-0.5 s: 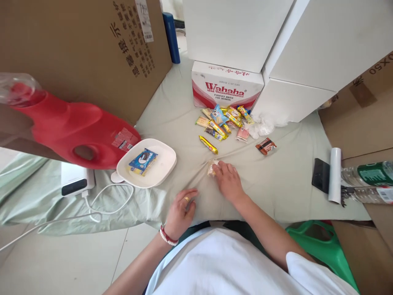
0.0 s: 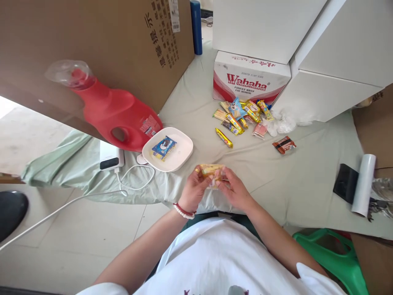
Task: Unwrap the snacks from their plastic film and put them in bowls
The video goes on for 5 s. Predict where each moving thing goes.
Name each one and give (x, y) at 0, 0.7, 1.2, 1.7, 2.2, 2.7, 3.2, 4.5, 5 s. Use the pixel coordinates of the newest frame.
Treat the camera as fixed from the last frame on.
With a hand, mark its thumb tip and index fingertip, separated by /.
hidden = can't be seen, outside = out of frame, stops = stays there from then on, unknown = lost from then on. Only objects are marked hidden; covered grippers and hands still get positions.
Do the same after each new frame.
yellow snack packet: (211, 170) (179, 149) (174, 154) stops
clear plastic film: (211, 173) (179, 149) (174, 154) stops
clear plastic film: (273, 129) (273, 129) (273, 120) (256, 171) (252, 179) (246, 181) (238, 179) (247, 172) (246, 181)
left hand: (213, 171)/(208, 167) (182, 153)/(180, 144) (186, 170)/(190, 166) (240, 169)/(237, 170) (239, 170)/(237, 171) (243, 180)/(238, 172) (237, 174)/(235, 175) (225, 175)/(226, 169) (226, 169)/(227, 167)
right hand: (218, 181)/(216, 168) (291, 157)/(287, 157) (268, 126)/(265, 123) (252, 167)/(250, 162) (252, 172)/(250, 174) (259, 168)/(257, 169) (252, 176)/(252, 177) (253, 193)/(244, 189) (258, 191)/(251, 186)

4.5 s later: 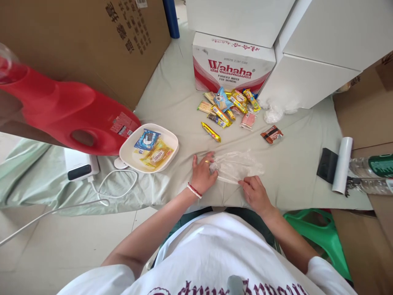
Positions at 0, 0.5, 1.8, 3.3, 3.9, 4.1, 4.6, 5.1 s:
clear plastic film: (236, 166) (237, 176) (240, 174) (245, 172) (233, 179) stops
light blue snack packet: (222, 100) (222, 100) (222, 100) (222, 100) (229, 102) (229, 158) (231, 174) (222, 169)
left hand: (216, 171)/(216, 165) (216, 165)/(217, 163) (218, 187)/(215, 168) (218, 171)/(213, 155) (219, 171)/(214, 155) (217, 170)/(214, 155) (214, 167)/(212, 152) (210, 164)/(209, 151)
right hand: (244, 186)/(236, 183) (249, 183)/(242, 179) (227, 147)/(228, 149) (256, 129)/(253, 131) (233, 111)/(234, 107) (239, 162)/(233, 159) (237, 179)/(229, 167) (226, 174)/(222, 160)

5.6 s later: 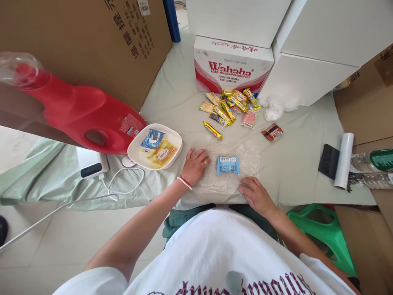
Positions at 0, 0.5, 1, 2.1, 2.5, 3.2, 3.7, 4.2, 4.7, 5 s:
clear plastic film: (228, 172) (228, 168) (228, 158) (238, 162) (238, 164) (224, 156) (217, 176) (186, 160) (162, 147) (173, 146)
light blue snack packet: (228, 165) (228, 165) (228, 165) (230, 163) (229, 163) (220, 160) (216, 176) (187, 160) (161, 147) (173, 146)
white square bowl: (155, 147) (155, 147) (155, 147) (155, 147) (155, 147) (155, 147) (155, 147) (155, 147) (160, 154) (167, 155)
left hand: (203, 164)/(212, 161) (201, 186)/(209, 176) (205, 156)/(200, 150) (229, 169)/(232, 163) (226, 174)/(234, 162) (197, 186)/(204, 184) (217, 175)/(209, 165) unknown
right hand: (243, 191)/(237, 189) (242, 162)/(240, 164) (238, 146)/(237, 140) (234, 174)/(228, 170) (245, 163)/(245, 164) (217, 167)/(213, 159) (225, 168)/(221, 165) (253, 174)/(249, 176) (258, 171)/(254, 172) (252, 171)/(248, 172)

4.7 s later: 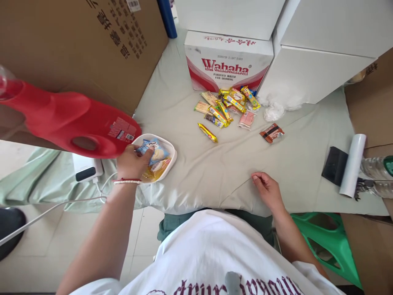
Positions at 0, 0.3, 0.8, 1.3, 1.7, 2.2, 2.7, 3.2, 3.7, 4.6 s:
clear plastic film: (154, 151) (165, 150) (160, 152) stops
light blue snack packet: (154, 151) (165, 150) (159, 152) stops
clear plastic film: hidden hidden (276, 106) (273, 112) (263, 111) (263, 99) (249, 152) (232, 175) stops
left hand: (153, 148)/(142, 150) (164, 146)/(154, 149) (170, 173)/(163, 168) (152, 241)/(155, 246) (182, 201)/(193, 194) (188, 195)/(197, 197) (212, 175)/(214, 175) (230, 168)/(227, 169) (221, 169)/(216, 169) (212, 168)/(208, 164)
right hand: (254, 177)/(250, 177) (247, 177)/(243, 178) (285, 137)/(282, 136) (276, 115)/(276, 113) (266, 114)/(264, 113) (264, 105)/(263, 104) (256, 152)/(258, 154) (241, 172)/(242, 173) (236, 170)/(237, 171) (255, 182)/(254, 177)

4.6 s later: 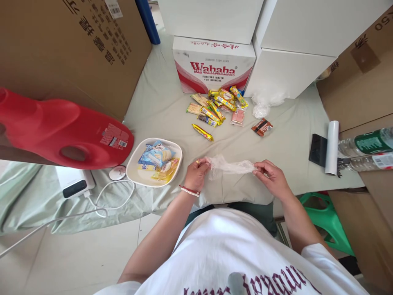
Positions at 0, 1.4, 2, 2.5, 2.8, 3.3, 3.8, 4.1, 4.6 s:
clear plastic film: (231, 166) (227, 176) (225, 175) (226, 176) (227, 175) (233, 167) (228, 164) (224, 164) (233, 163)
left hand: (212, 164)/(207, 161) (209, 158)/(205, 160) (209, 159)/(206, 160) (207, 159)/(205, 160) (210, 159)/(208, 160) (226, 169)/(224, 176) (204, 159)/(203, 167) (196, 160)/(195, 162) (212, 169)/(217, 160)
right hand: (254, 171)/(253, 167) (239, 167)/(239, 167) (230, 175)/(234, 169) (234, 169)/(236, 166) (234, 166)/(234, 167) (249, 152)/(250, 158) (256, 147)/(256, 152) (254, 144)/(254, 149) (252, 145)/(254, 144)

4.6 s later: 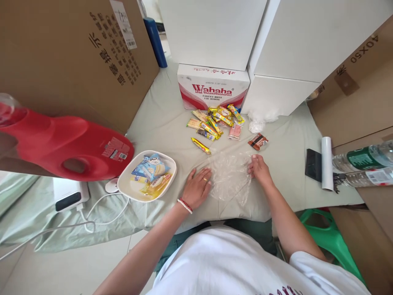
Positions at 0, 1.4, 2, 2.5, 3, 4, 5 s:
clear plastic film: (230, 175) (232, 176) (226, 183) stops
beige and green snack packets: (197, 120) (197, 120) (197, 120) (197, 120) (190, 123) (267, 170) (223, 173)
left hand: (209, 181)/(214, 172) (207, 184)/(211, 174) (207, 183)/(205, 166) (207, 183)/(204, 166) (207, 183)/(205, 166) (206, 181)/(205, 166) (211, 190)/(204, 166)
right hand: (249, 158)/(251, 157) (203, 203)/(198, 198) (227, 129)/(226, 128) (199, 118)/(204, 114) (197, 130)/(196, 121) (269, 178)/(270, 169) (229, 179)/(225, 165)

